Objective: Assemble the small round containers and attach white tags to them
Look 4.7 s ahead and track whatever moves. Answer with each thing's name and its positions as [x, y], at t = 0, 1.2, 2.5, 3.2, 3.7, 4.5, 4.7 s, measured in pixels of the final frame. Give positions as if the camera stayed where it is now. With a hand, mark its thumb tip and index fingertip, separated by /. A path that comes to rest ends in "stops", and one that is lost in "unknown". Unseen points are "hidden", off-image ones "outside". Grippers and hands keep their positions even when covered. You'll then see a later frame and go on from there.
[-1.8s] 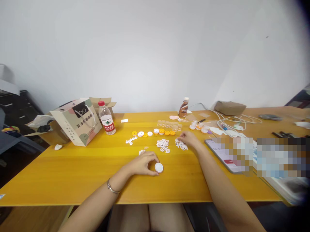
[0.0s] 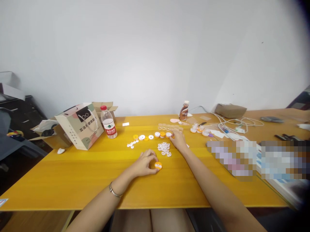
left hand: [158, 171]/[159, 162] [155, 162]/[154, 162] [147, 154]/[148, 156] [158, 165]/[157, 165] [155, 161]/[155, 161] [145, 156]/[144, 157] [145, 156]/[144, 158]
right hand: [171, 136]/[170, 132] [159, 170]/[158, 163] [159, 171]/[158, 162] [156, 171]/[157, 162] stops

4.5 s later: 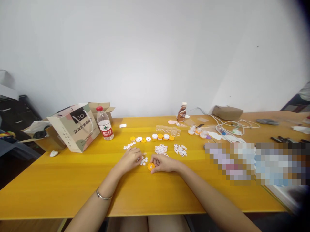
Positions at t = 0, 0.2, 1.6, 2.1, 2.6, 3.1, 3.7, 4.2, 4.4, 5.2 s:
orange round container base: [151, 166] [151, 166] [153, 165] [153, 166] [151, 167] [151, 167] [151, 167] [153, 155] [152, 156] [137, 148]
left hand: [142, 158]/[141, 160] [142, 159]/[141, 160] [152, 166]/[148, 167] [152, 166]/[149, 167] [142, 151]/[142, 153] [141, 152]/[141, 154] [142, 152]/[142, 154] [150, 160]/[153, 158] [149, 159]/[151, 158] [120, 142]/[121, 143]
right hand: [152, 174]/[152, 165] [152, 174]/[152, 164] [152, 174]/[154, 165] [152, 173]/[154, 165] [152, 173]/[152, 165] [153, 173]/[152, 165] [154, 172]/[151, 165] [154, 161]/[152, 155] [153, 160]/[151, 154] [153, 154]/[151, 150]

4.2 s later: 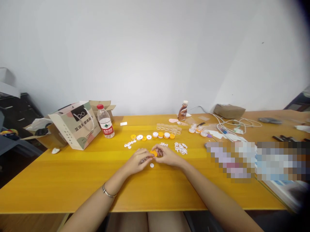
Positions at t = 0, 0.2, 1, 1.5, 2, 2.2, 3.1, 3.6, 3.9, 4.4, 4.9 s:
orange round container base: [154, 153] [153, 154] [137, 146] [129, 141] stops
small white disc: [152, 165] [152, 165] [152, 165] [152, 165] [152, 165] [152, 165] [135, 143] hidden hidden hidden hidden
round orange and white container: hidden hidden hidden hidden hidden [194, 127] [194, 127] [192, 128] [192, 129] [183, 131] [151, 153]
left hand: [151, 158]/[154, 156] [150, 157]/[151, 157] [121, 140]/[121, 141] [125, 139]/[126, 137] [144, 154]/[147, 152] [150, 163]/[152, 158] [134, 145]/[138, 143] [124, 144]/[124, 143] [125, 141]/[125, 143] [136, 145]/[137, 144] [152, 159]/[147, 159]
right hand: [154, 159]/[153, 153] [153, 158]/[152, 153] [154, 152]/[151, 148] [154, 151]/[152, 149] [173, 134]/[171, 133] [186, 132]/[186, 128] [188, 135]/[192, 127] [190, 132]/[194, 125] [189, 133]/[193, 128] [179, 131]/[182, 128] [148, 153]/[153, 151]

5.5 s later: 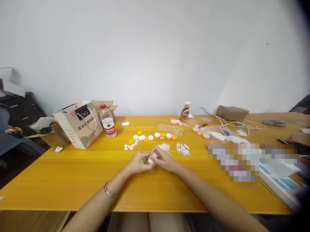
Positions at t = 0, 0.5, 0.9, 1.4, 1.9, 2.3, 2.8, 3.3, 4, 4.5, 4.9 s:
round orange and white container: [152, 159] [151, 158] [150, 158] [150, 159] [150, 159] [150, 160] [151, 159] [152, 160] [147, 165] [155, 170] [155, 171]
clear round lid: [155, 155] [153, 154] [154, 154] [154, 154] [173, 135] [185, 137] hidden hidden hidden hidden hidden
small white tag: hidden hidden hidden hidden hidden hidden hidden [156, 157] [169, 143] [160, 146] [155, 151]
left hand: [153, 163]/[150, 163] [150, 163]/[148, 161] [150, 163]/[148, 161] [150, 163]/[148, 161] [150, 163]/[148, 163] [150, 164]/[149, 163] [151, 164]/[149, 162] [153, 163]/[151, 163] [151, 165]/[148, 167] [156, 177]/[157, 168] [152, 154]/[151, 153]
right hand: [152, 157]/[152, 156] [152, 159]/[153, 146] [153, 159]/[152, 151] [152, 159]/[152, 151] [171, 135]/[174, 133] [184, 138]/[185, 136] [176, 133]/[177, 133] [152, 157]/[157, 160] [166, 142]/[168, 147] [158, 148]/[159, 147] [156, 153]/[151, 151]

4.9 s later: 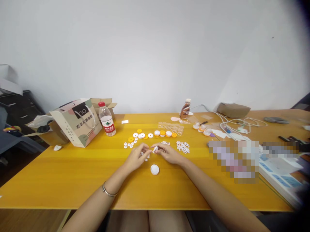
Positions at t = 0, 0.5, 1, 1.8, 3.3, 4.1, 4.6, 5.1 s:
small white tag: [155, 149] [153, 151] [152, 150] [152, 152] [151, 150] [142, 144] [142, 145] [150, 151]
left hand: [151, 152]/[151, 151] [152, 153]/[150, 149] [151, 151]/[149, 151] [151, 151]/[150, 152] [150, 152]/[151, 150] [142, 145]/[143, 144] [143, 144]/[146, 140] [153, 153]/[152, 146]
right hand: [156, 151]/[151, 149] [153, 154]/[149, 150] [154, 151]/[152, 149] [154, 152]/[153, 151] [153, 153]/[154, 151] [164, 142]/[164, 139] [162, 148]/[162, 145] [153, 151]/[153, 151]

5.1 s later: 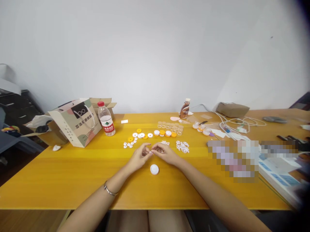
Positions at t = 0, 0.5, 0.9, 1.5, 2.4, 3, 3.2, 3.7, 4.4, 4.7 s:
left hand: [152, 153]/[151, 145] [151, 151]/[152, 156] [152, 151]/[152, 156] [151, 151]/[151, 154] [151, 152]/[150, 155] [149, 152]/[147, 156] [148, 150]/[146, 155] [149, 150]/[147, 154] [150, 151]/[148, 155] [153, 153]/[152, 156]
right hand: [153, 151]/[152, 151] [154, 151]/[154, 152] [154, 150]/[154, 151] [153, 151]/[153, 149] [154, 150]/[151, 149] [158, 145]/[159, 147] [165, 137]/[165, 139] [164, 142]/[163, 144] [161, 148]/[162, 148] [156, 150]/[155, 151]

